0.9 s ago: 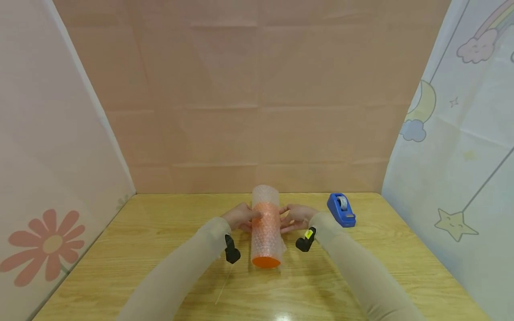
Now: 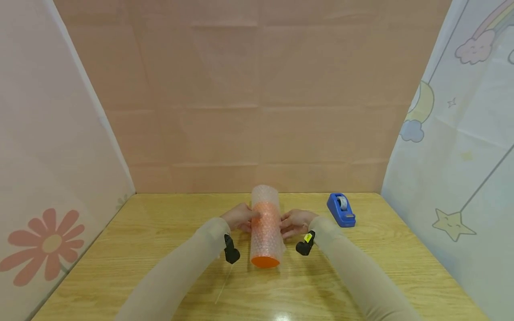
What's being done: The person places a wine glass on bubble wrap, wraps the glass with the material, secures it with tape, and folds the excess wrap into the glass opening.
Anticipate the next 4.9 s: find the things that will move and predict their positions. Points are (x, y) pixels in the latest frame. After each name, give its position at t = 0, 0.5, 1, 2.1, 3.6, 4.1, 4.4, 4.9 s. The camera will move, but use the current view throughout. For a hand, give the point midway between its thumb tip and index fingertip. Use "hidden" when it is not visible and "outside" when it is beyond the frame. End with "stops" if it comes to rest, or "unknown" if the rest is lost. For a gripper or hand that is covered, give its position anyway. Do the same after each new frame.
left hand: (262, 220) (264, 220) (268, 222) (267, 215) (270, 222) (267, 221) (264, 213) (268, 212)

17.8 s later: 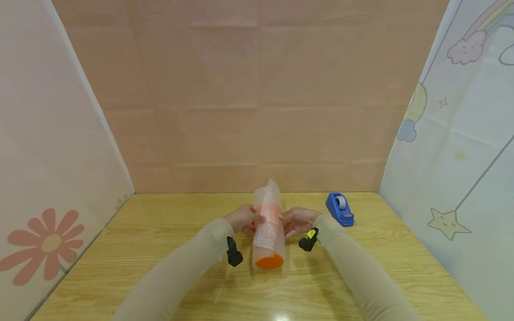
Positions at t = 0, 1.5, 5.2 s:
right hand: (280, 221) (281, 217) (358, 210)

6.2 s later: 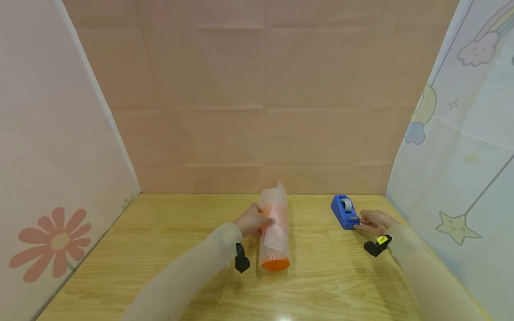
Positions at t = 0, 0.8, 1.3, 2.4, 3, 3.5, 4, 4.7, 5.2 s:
piece of clear tape: (357, 219) (359, 223) (357, 225) (358, 224) (361, 226) (361, 227) (337, 219) (277, 205) (274, 203)
right hand: (371, 222) (366, 230) (364, 232) (365, 228) (367, 231) (369, 233) (343, 225) (283, 207) (278, 205)

